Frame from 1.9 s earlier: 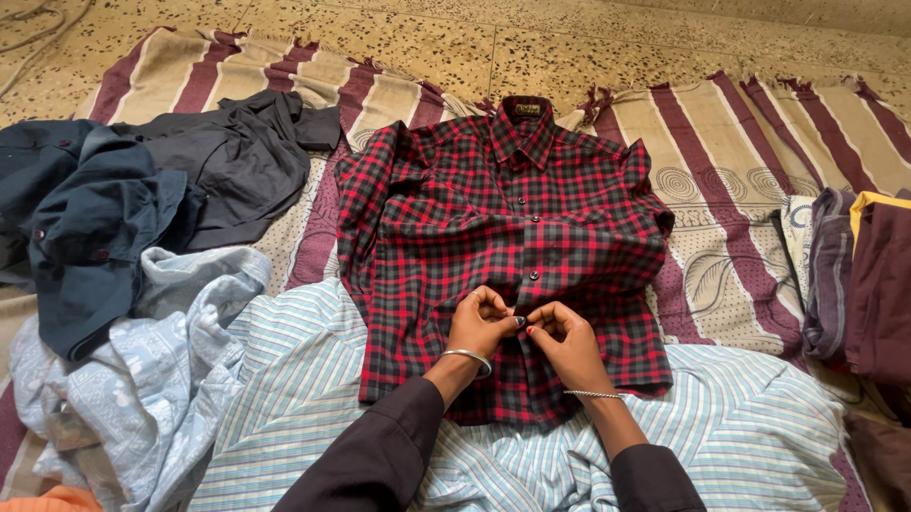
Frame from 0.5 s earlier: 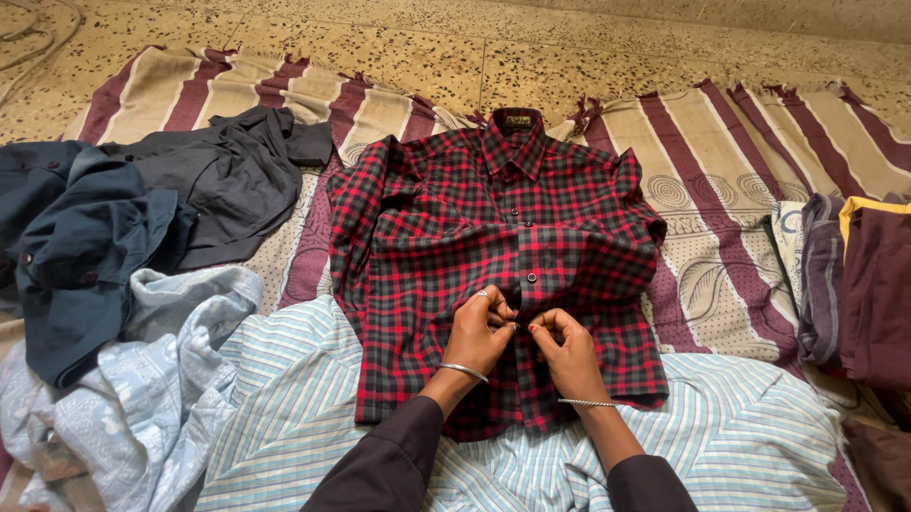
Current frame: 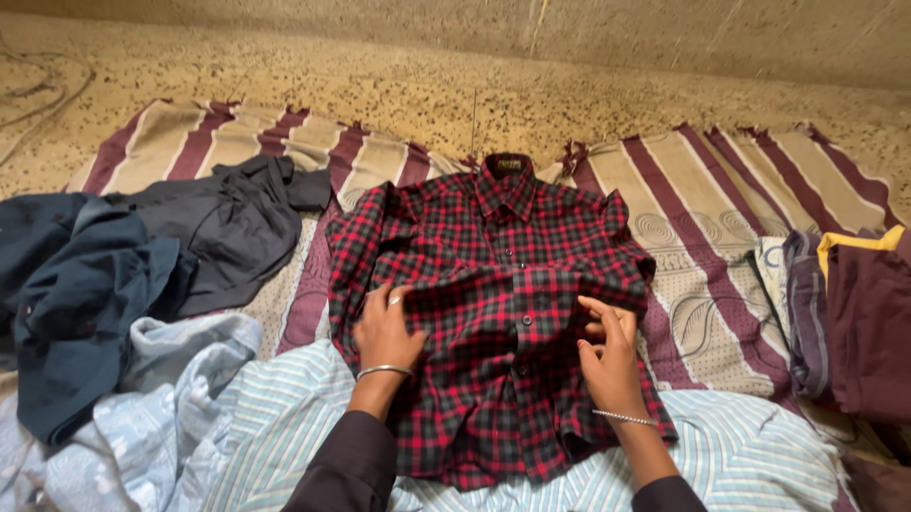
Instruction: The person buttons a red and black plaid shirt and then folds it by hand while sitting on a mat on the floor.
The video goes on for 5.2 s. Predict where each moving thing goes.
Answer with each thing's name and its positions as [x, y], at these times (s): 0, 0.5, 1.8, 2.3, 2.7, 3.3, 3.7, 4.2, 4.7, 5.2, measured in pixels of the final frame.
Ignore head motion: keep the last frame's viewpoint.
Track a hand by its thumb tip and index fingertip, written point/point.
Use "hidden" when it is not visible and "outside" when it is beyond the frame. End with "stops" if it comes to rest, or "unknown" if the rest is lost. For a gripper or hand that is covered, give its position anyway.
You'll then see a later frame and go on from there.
red and black plaid shirt: [501, 313] [501, 322] [512, 352] [529, 363] [525, 353] [606, 283] [644, 188] [496, 329] [486, 339] [587, 129]
left hand: [421, 332]/[404, 288] [386, 311]/[375, 293] [420, 323]/[409, 318] [450, 365]/[458, 363] [464, 333]/[465, 326] [461, 298]/[477, 290] [418, 127]/[391, 69] [371, 295]/[378, 265] [395, 345]/[389, 309] [383, 136]/[400, 107]
right hand: [583, 342]/[582, 302] [592, 300]/[587, 287] [562, 345]/[575, 309] [512, 255]/[506, 233] [500, 272]/[497, 268] [844, 124]/[834, 110] outside [616, 320]/[622, 320] [598, 357]/[593, 359] [717, 121]/[763, 82]

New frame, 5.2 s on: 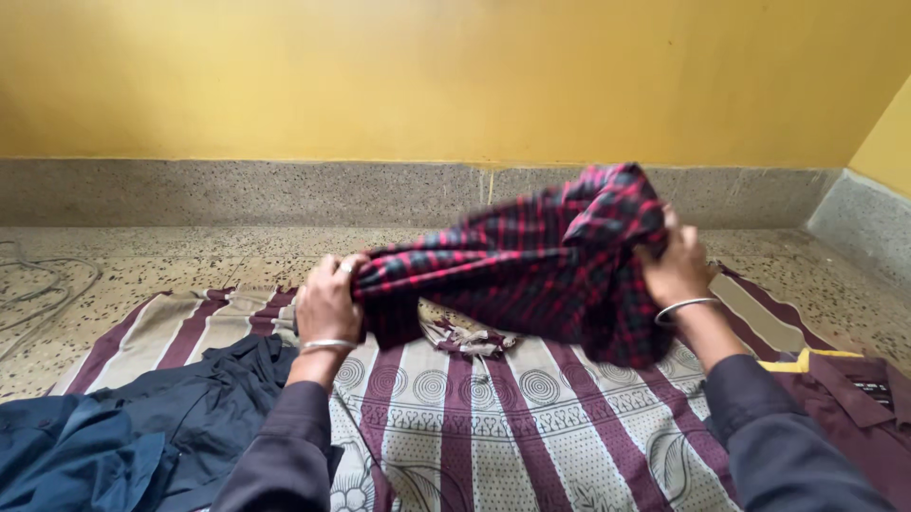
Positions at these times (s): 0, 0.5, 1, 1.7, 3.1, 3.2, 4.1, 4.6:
red and black plaid shirt: [527, 270] [451, 400] [447, 397] [448, 391] [475, 376] [475, 379] [461, 414] [462, 408]
left hand: [345, 294]/[360, 267] [323, 473]/[338, 456] [311, 469]/[320, 457] [318, 477]/[334, 456] [329, 464]/[325, 441] [327, 463]/[324, 440] [292, 485]/[290, 442] outside/[384, 460]
right hand: [635, 252]/[662, 220] [611, 473]/[610, 463] [652, 442]/[626, 438] [588, 483]/[588, 463] [611, 447]/[640, 447] [586, 470]/[620, 458] outside/[592, 483] [657, 459]/[671, 440]

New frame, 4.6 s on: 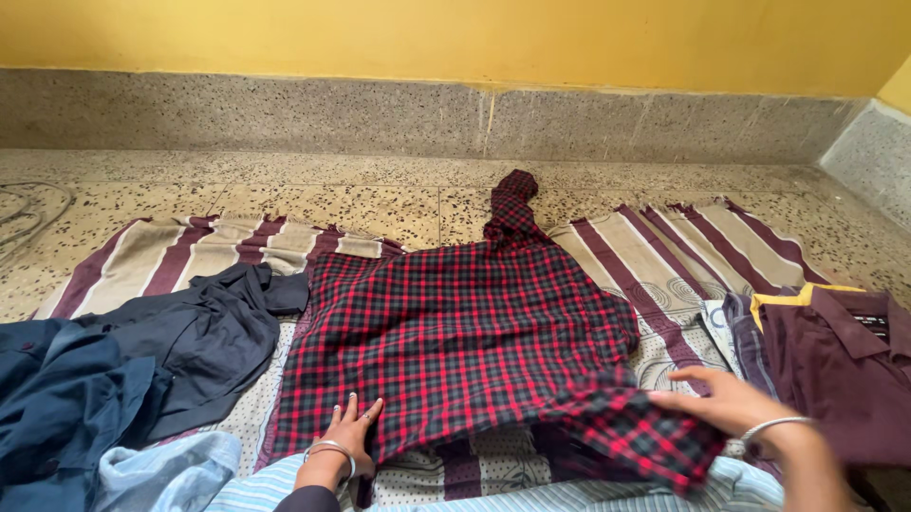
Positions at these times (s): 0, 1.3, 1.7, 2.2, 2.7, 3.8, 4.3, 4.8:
red and black plaid shirt: [463, 348] [454, 346] [447, 331] [451, 336] [450, 336] [459, 338] [458, 338] [453, 351]
left hand: [367, 476]/[384, 397] [459, 399]/[430, 351] [508, 389]/[497, 351] [354, 362]/[321, 339] [449, 416]/[425, 352] [416, 332]/[397, 303] [428, 369]/[412, 330] [436, 457]/[440, 396]
right hand: [656, 398]/[668, 381] [551, 448]/[581, 380] [549, 437]/[582, 371] [547, 424]/[577, 366] [443, 383]/[445, 342] [544, 353]/[554, 324] [544, 352]/[553, 323] [555, 387]/[560, 348]

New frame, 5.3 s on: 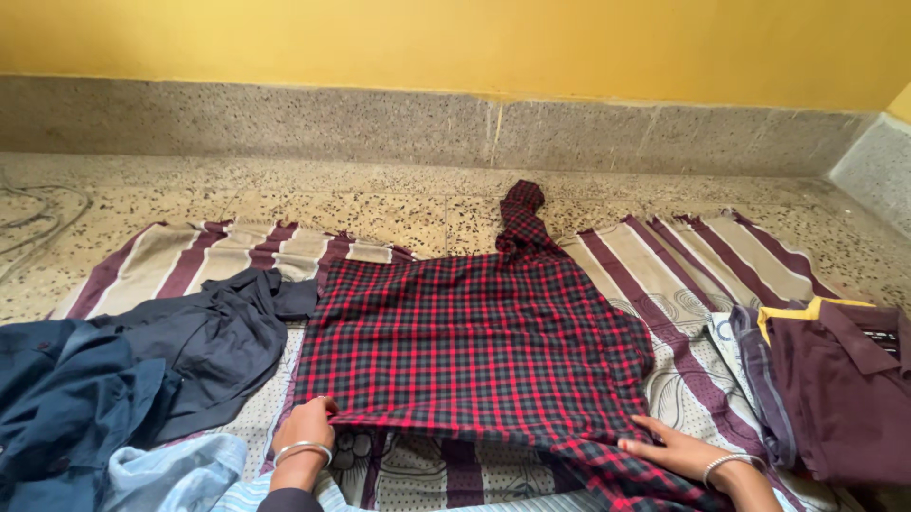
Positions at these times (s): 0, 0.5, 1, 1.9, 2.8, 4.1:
red and black plaid shirt: [477, 348] [478, 353] [468, 334] [480, 341] [467, 333] [476, 325]
left hand: [319, 422]/[333, 406] [308, 436]/[325, 420] [327, 356]/[305, 336] [320, 380]/[300, 381] [438, 382]/[427, 361] [344, 365]/[331, 353]
right hand: [626, 447]/[633, 416] [663, 450]/[643, 422] [615, 351]/[614, 308] [751, 400]/[728, 394] [629, 339]/[619, 329] [596, 400]/[602, 385]

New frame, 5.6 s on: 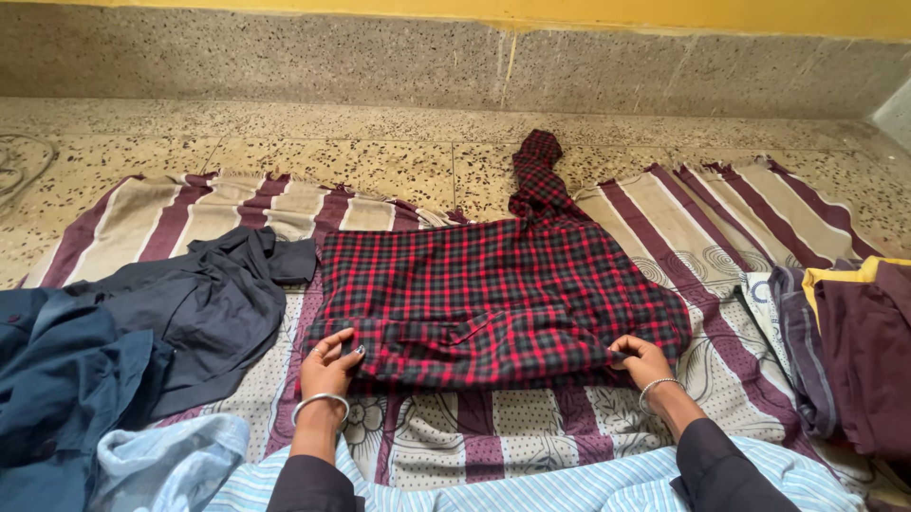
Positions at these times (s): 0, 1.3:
left hand: [361, 351]/[352, 328] [358, 384]/[378, 345]
right hand: [614, 361]/[611, 353] [643, 372]/[613, 343]

